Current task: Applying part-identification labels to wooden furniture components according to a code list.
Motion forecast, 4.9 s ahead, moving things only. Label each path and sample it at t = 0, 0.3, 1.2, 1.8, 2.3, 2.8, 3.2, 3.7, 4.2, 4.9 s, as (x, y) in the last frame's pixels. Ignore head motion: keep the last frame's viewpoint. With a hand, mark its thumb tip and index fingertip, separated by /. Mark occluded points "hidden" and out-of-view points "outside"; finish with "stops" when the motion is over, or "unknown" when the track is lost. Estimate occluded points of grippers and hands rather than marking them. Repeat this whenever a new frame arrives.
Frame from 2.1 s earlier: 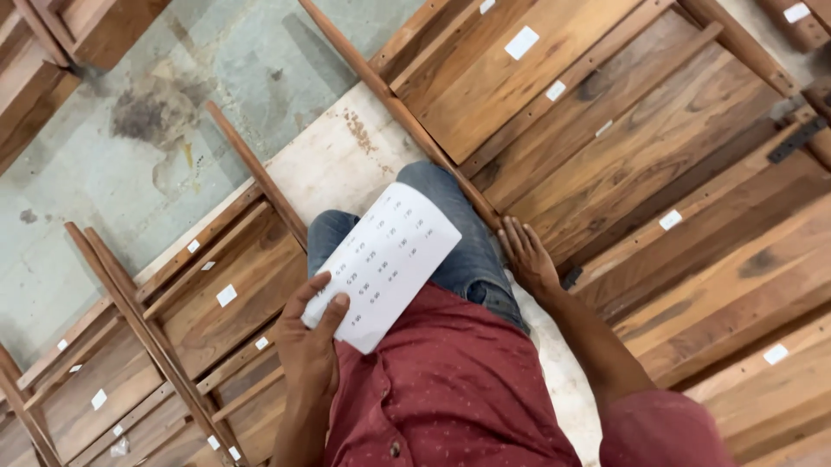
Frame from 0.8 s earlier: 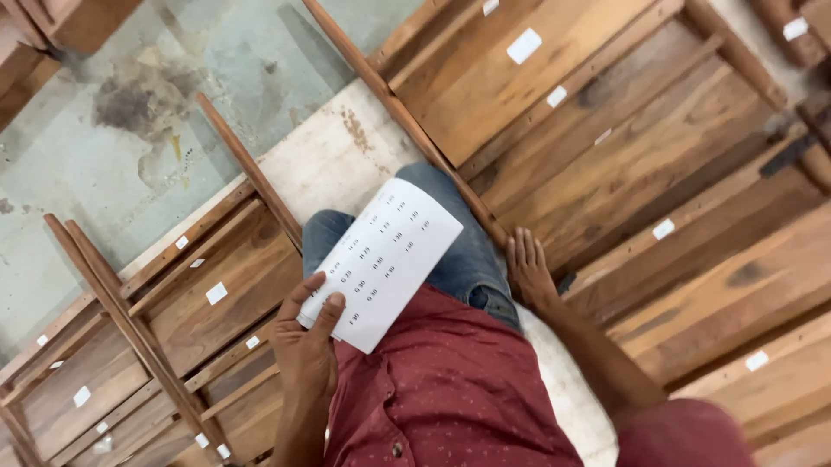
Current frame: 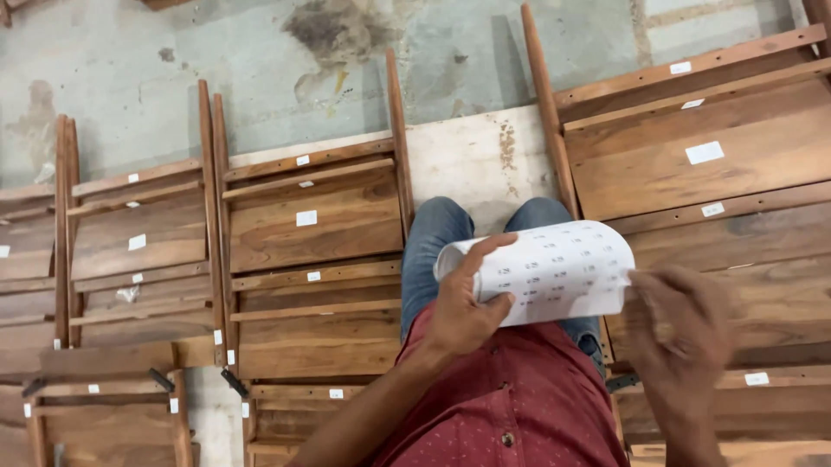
white sheet of printed code labels: (539, 272) (548, 267) (538, 274) (526, 289) (539, 271) (521, 249) (525, 255) (535, 254) stops
left hand: (511, 298)/(513, 240) (521, 307)/(546, 245) (512, 327)/(568, 275) (514, 353)/(571, 296) (509, 315)/(537, 252) (487, 265)/(468, 207) (497, 258)/(470, 202) (505, 260)/(484, 203) (502, 264)/(478, 207) (503, 267)/(479, 210)
right hand: (643, 284)/(651, 273) (539, 294)/(540, 268) (532, 324)/(528, 311) (531, 345)/(530, 317) (537, 343)/(552, 338) (658, 313)/(658, 307) (621, 331)/(629, 315) (611, 323)/(626, 311) (612, 323)/(628, 311) (604, 325)/(622, 316)

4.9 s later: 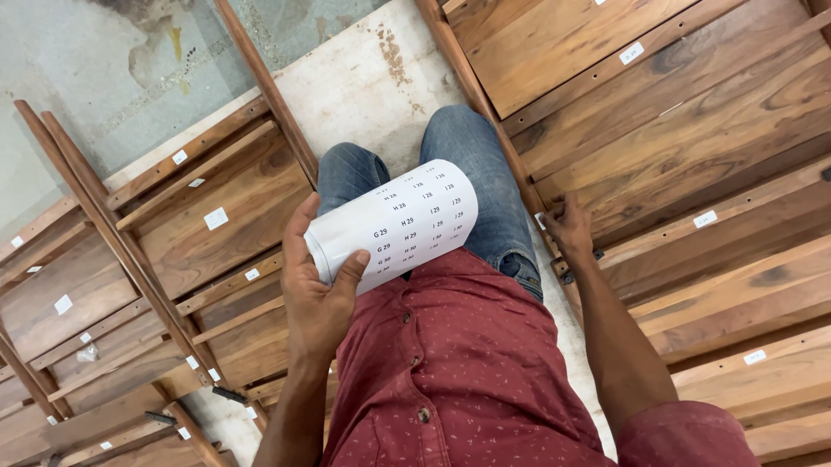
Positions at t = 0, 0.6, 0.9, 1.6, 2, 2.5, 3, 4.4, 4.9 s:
white sheet of printed code labels: (393, 226) (391, 226) (390, 224) (389, 230) (388, 224) (385, 225) (387, 220) (375, 230) (379, 226)
left hand: (364, 252)/(314, 200) (362, 252)/(311, 199) (358, 254)/(311, 204) (360, 255)/(308, 207) (357, 253)/(307, 206) (357, 254)/(306, 206) (357, 254)/(306, 201) (348, 262)/(289, 214) (350, 263)/(291, 212)
right hand: (542, 216)/(556, 200) (542, 218)/(564, 205) (551, 204)/(555, 203) (544, 222)/(554, 212) (528, 216)/(540, 210) (532, 219)/(551, 210) (532, 218)/(550, 223) (546, 205)/(546, 212) (545, 213)/(539, 214)

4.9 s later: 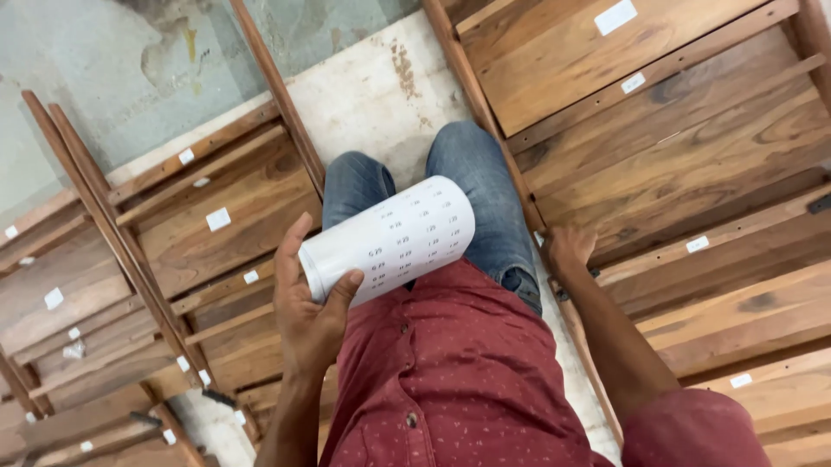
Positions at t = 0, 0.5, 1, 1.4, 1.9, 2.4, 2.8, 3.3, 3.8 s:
white sheet of printed code labels: (388, 241) (393, 249) (398, 247) (399, 245) (398, 248) (396, 247) (396, 243) (404, 235) (410, 236)
left hand: (358, 275)/(305, 222) (362, 277)/(309, 225) (368, 278)/(318, 224) (368, 278)/(318, 225) (370, 277)/(318, 225) (365, 274)/(314, 226) (365, 272)/(311, 221) (371, 269)/(320, 216) (376, 272)/(326, 216)
right hand: (549, 235)/(543, 235) (549, 249)/(542, 247) (554, 258)/(544, 257) (541, 243)/(541, 248) (545, 250)/(548, 253) (546, 245)/(555, 245) (552, 249)/(558, 251) (541, 235)/(546, 240) (545, 237)/(552, 242)

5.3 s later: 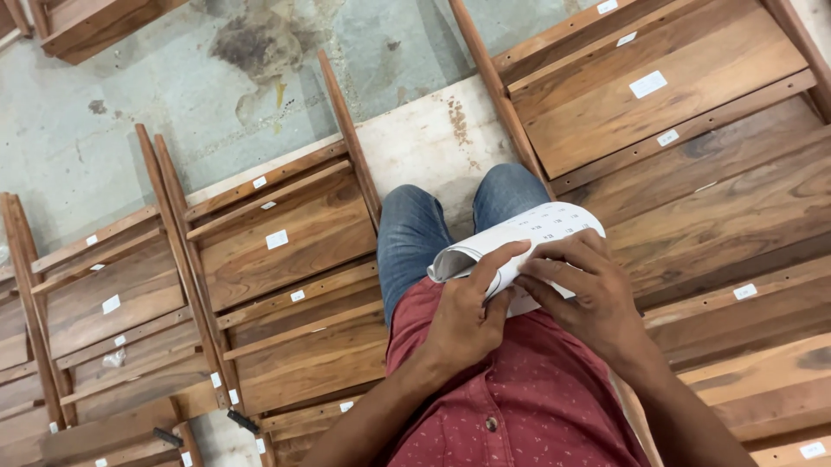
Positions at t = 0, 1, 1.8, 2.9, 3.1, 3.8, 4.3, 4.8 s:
white sheet of printed code labels: (519, 246) (535, 238) (558, 246) (557, 248) (555, 246) (548, 244) stops
small white code sticker: hidden (525, 279) (601, 347) (607, 343) (606, 341) (611, 345) stops
left hand: (506, 292)/(526, 241) (523, 288)/(533, 231) (530, 275)/(528, 220) (528, 279)/(524, 224) (527, 279)/(521, 224) (520, 277)/(510, 221) stops
right hand: (528, 282)/(526, 262) (543, 292)/(545, 271) (607, 349)/(610, 352) (605, 341)/(612, 350) (605, 337)/(618, 347) (626, 365)/(630, 346) (601, 361)/(620, 337) (605, 384)/(614, 350)

